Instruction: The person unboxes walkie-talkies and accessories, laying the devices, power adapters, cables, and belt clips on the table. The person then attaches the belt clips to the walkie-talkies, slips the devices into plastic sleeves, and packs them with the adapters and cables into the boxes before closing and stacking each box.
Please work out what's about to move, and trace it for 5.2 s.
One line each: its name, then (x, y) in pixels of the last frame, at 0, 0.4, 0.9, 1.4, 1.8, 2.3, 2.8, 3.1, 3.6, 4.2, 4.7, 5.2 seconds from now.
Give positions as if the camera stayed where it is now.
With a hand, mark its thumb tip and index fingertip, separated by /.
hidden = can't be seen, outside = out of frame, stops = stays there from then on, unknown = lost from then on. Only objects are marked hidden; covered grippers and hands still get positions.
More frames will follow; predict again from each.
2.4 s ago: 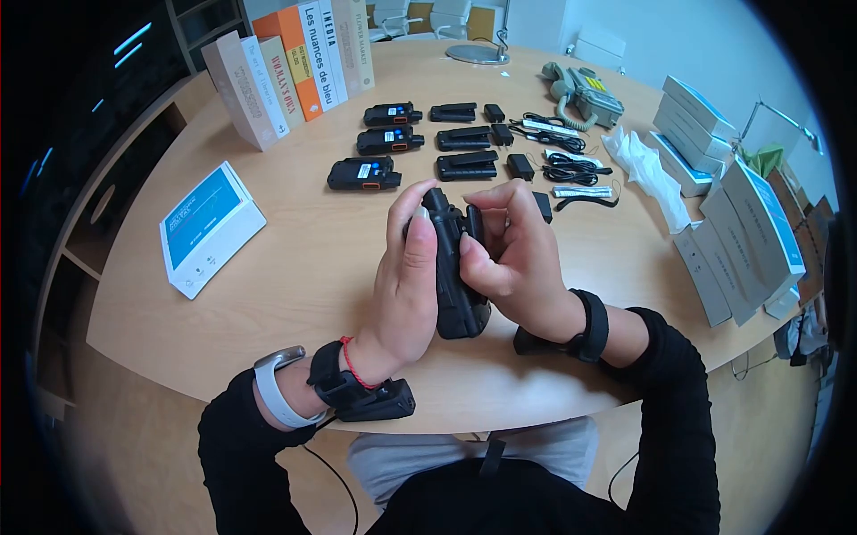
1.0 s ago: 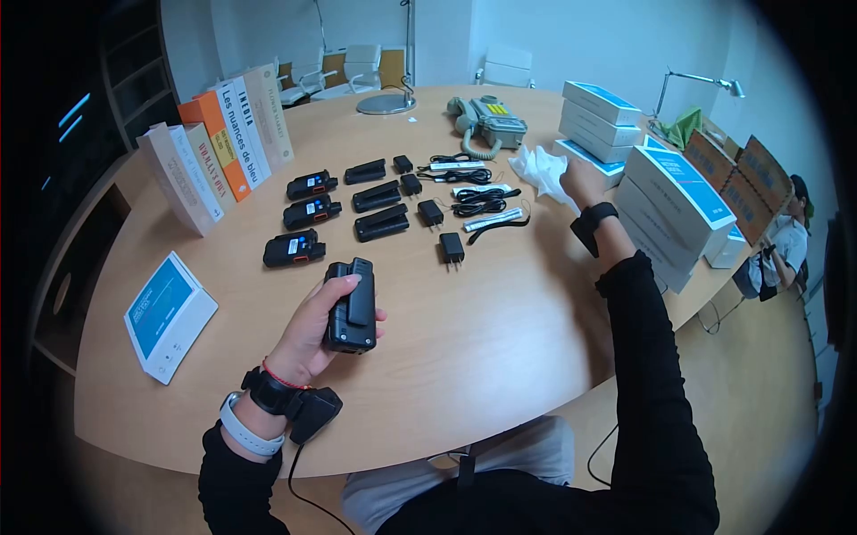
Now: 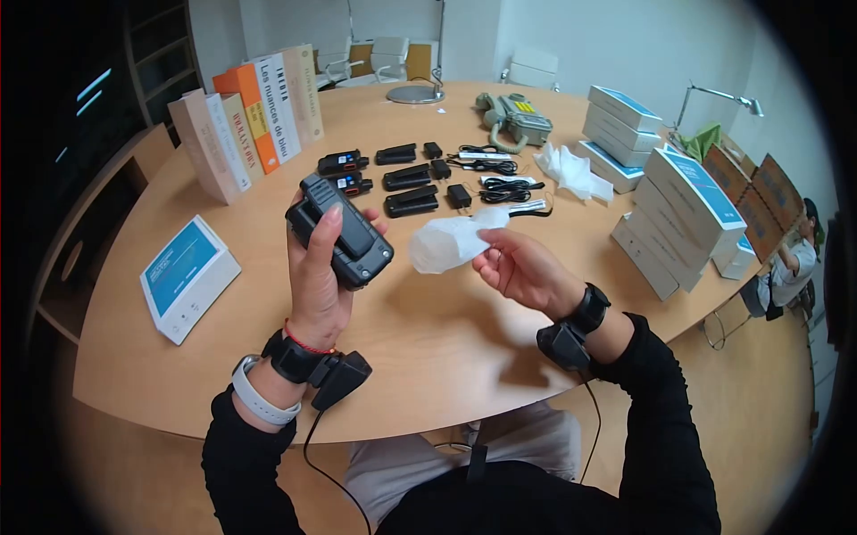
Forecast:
black walkie-talkie with belt clip: (340, 233) (338, 209) (356, 214) (359, 207) (383, 224) (391, 224) (392, 227) (412, 251) (432, 279) (379, 278) (392, 285) (392, 291)
translucent white plastic sleeve: (451, 242) (416, 239) (426, 251) (403, 268) (397, 277) (406, 255) (412, 266) (424, 283) (427, 267) (370, 271) (387, 279) (388, 285)
left hand: (336, 206)/(340, 192) (342, 211)/(309, 160) (369, 237)/(328, 161) (373, 240)/(337, 162) (384, 220)/(367, 178) (431, 274)/(404, 221) (426, 261)/(409, 214) (441, 282)/(424, 230) (439, 272)/(425, 232) (326, 196)/(354, 213) (348, 209)/(366, 229) (354, 216)/(367, 237)
right hand: (485, 229)/(476, 241) (451, 228)/(460, 253) (446, 266)/(470, 283) (393, 274)/(375, 233) (385, 235)/(371, 220) (381, 231)/(384, 186) (408, 207)/(400, 174) (423, 226)/(425, 205) (423, 192)/(435, 187) (398, 205)/(396, 205) (713, 246)/(741, 220) (717, 250)/(736, 220)

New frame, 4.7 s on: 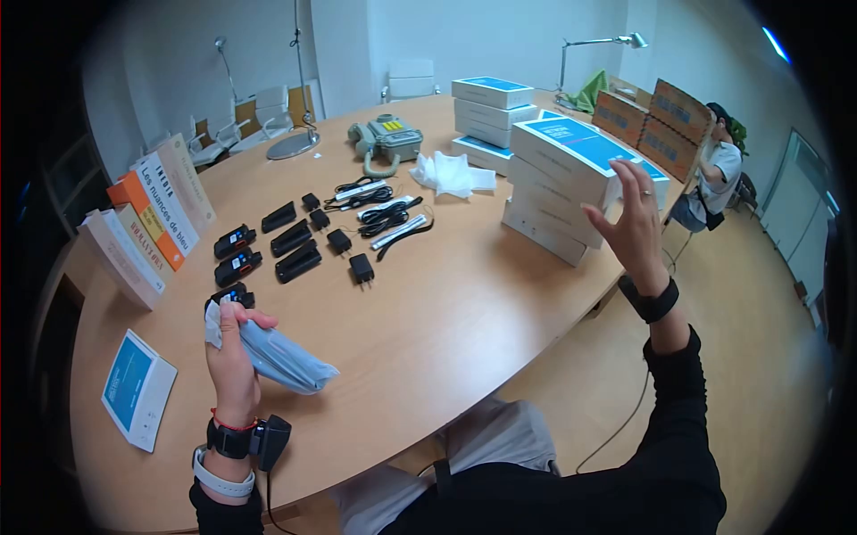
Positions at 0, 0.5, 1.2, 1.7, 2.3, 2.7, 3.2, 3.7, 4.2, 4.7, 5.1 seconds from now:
black walkie-talkie with belt clip: (279, 356) (281, 360) (215, 335) (127, 442) (272, 416) (302, 352) (318, 366) (324, 375) (340, 361) (340, 357) (332, 358)
translucent white plastic sleeve: (272, 352) (276, 356) (210, 332) (118, 441) (263, 407) (290, 344) (311, 362) (319, 371) (339, 357) (338, 352) (331, 355)
blue and white radio box: (576, 155) (591, 157) (351, 399) (328, 403) (334, 385) (321, 398) stops
left hand: (220, 304)/(241, 314) (227, 307)/(245, 320) (157, 295)/(175, 300) unknown
right hand: (597, 200)/(618, 161) (608, 200)/(618, 162) (417, 480)/(387, 465) (171, 302)/(164, 265) (293, 246)/(281, 216) (320, 409)/(301, 344) (344, 413)/(306, 361) (345, 433)/(304, 324) (343, 405)/(313, 313) (331, 377)/(317, 312) (321, 381)/(306, 295)

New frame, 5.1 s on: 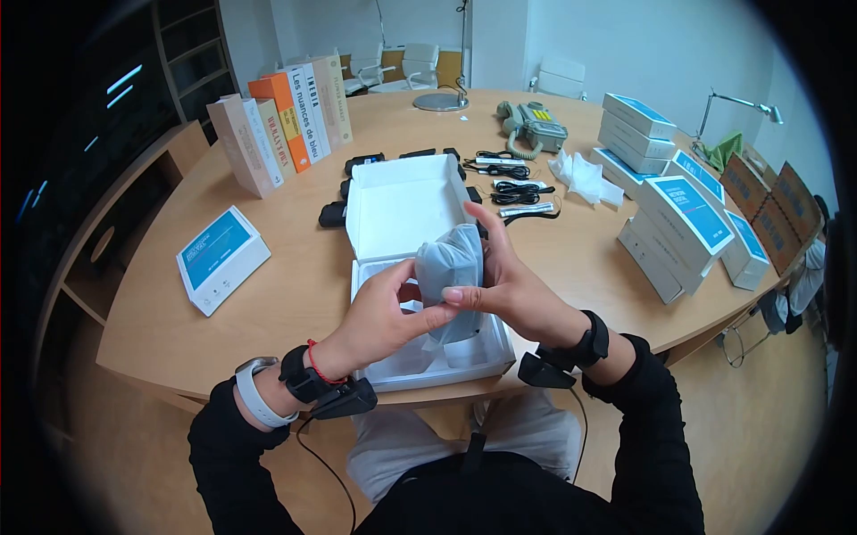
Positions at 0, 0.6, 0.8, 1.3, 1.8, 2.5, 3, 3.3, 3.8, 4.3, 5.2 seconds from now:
black walkie-talkie with belt clip: (451, 282) (466, 324) (464, 332) stops
translucent white plastic sleeve: (451, 280) (466, 322) (464, 330) stops
black wrist strap with white label: (528, 211) (528, 211) (528, 211) (528, 211) (528, 211) (520, 211) (560, 185) (553, 185) (509, 200) (451, 207) (419, 290)
coiled black cable: (516, 198) (516, 198) (516, 198) (516, 198) (516, 198) (516, 198) (516, 198) (516, 198) (508, 202) (465, 204) (394, 287)
left hand: (454, 310)/(449, 270) (367, 283)/(346, 246) (374, 295)/(358, 250) (367, 298)/(361, 259) (373, 302)/(351, 273) (334, 252)/(332, 250) (332, 241)/(335, 243) (332, 247)/(334, 250) (334, 251)/(334, 254) (340, 226)/(346, 230) (369, 295)/(372, 280)
right hand: (446, 290)/(453, 219) (456, 326)/(457, 289) (458, 329)/(454, 299) (465, 327)/(450, 298) (504, 277)/(490, 242) (534, 215)/(527, 213) (557, 186)/(554, 186) (549, 185)/(544, 185) (523, 205)/(523, 198) (448, 230)/(463, 227) (465, 290)/(460, 282)

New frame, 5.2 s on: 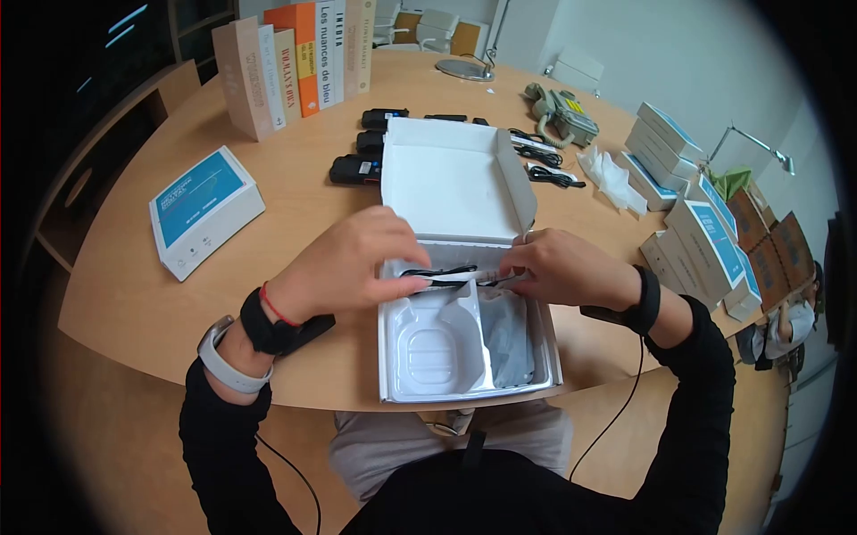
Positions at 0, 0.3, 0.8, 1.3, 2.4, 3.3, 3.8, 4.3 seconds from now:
black wrist strap with white label: (462, 280) (456, 282) (463, 279) (462, 280) (433, 282) (433, 282) hidden hidden
coiled black cable: (439, 274) (442, 276) (443, 276) (442, 276) (429, 288) (429, 288) hidden hidden
black power adapter: hidden hidden hidden (550, 174) (473, 265) (481, 266) hidden hidden
left hand: (413, 283)/(420, 265) (411, 293)/(422, 283) (415, 296)/(410, 289) (416, 299)/(401, 299) (388, 215)/(371, 166) (371, 185)/(380, 154) (391, 290)/(409, 234) (376, 380)/(417, 314)
right hand: (517, 287)/(511, 276) (514, 283)/(514, 282) (558, 200)/(553, 190) (546, 189)/(553, 160) (496, 277)/(479, 259) (564, 182)/(541, 174) (560, 294)/(554, 241) (548, 388)/(553, 327)

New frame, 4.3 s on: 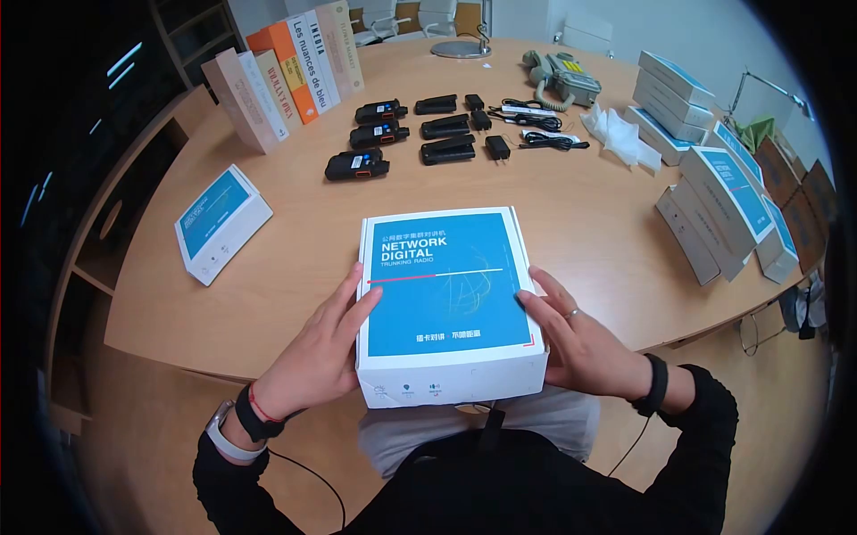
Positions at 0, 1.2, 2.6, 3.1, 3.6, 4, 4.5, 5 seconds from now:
blue and white radio box: (446, 305) (423, 188) (424, 156) (422, 165) (423, 171) (429, 179) (241, 117) (198, 201)
left hand: (359, 354)/(382, 290) (378, 187)/(366, 143) (364, 155)/(319, 100) (356, 165)/(338, 122) (359, 173)/(356, 135) (400, 174)/(427, 94) (219, 172)/(222, 94) (201, 240)/(216, 206)
right hand: (536, 361)/(524, 294) (512, 124)/(498, 103) (498, 97)/(501, 80) (502, 161)/(482, 110) (491, 171)/(484, 121) (495, 181)/(488, 129) (515, 149)/(525, 79) (483, 191)/(474, 139)

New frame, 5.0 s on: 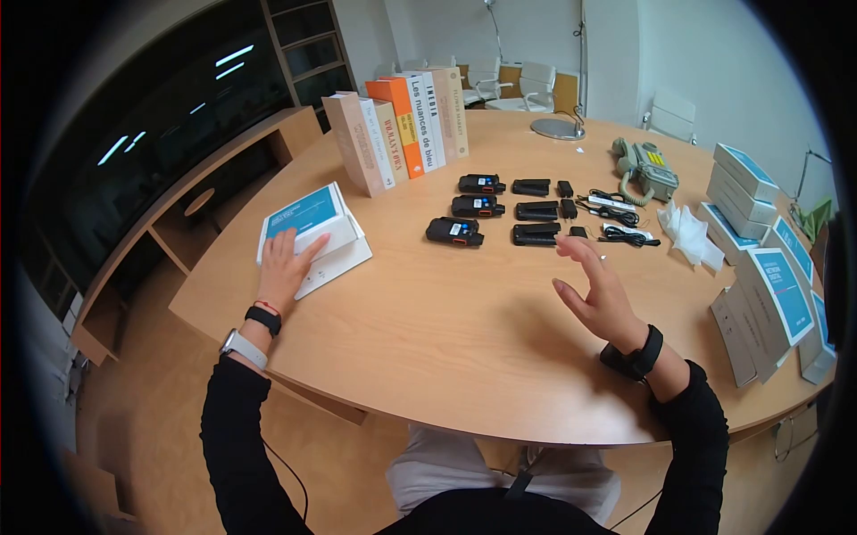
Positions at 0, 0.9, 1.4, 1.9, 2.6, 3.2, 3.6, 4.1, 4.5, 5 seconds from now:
black walkie-talkie with blue label: (454, 231) (461, 231) (447, 228) (467, 266) (459, 269) (457, 267) (459, 272) (472, 275) (483, 268) (486, 272)
black battery back with belt clip: (536, 234) (532, 234) (539, 247) (506, 290) (489, 300) (481, 302) (483, 298) (493, 291) (504, 276) (505, 282)
left hand: (303, 259)/(326, 235) (456, 246)/(470, 214) (465, 233)/(453, 228) (453, 233)/(478, 246) (446, 236)/(478, 248) (443, 236)/(464, 227) (451, 246)/(469, 233) (461, 251)/(480, 232) (513, 304)/(479, 225) (511, 321)/(488, 228)
right hand: (559, 282)/(559, 238) (555, 229)/(553, 223) (537, 225)/(543, 230) (508, 275)/(508, 252) (489, 290)/(495, 265) (483, 294)/(488, 269) (487, 287)/(492, 263) (494, 275)/(502, 246) (502, 266)/(511, 239) (503, 264)/(513, 243)

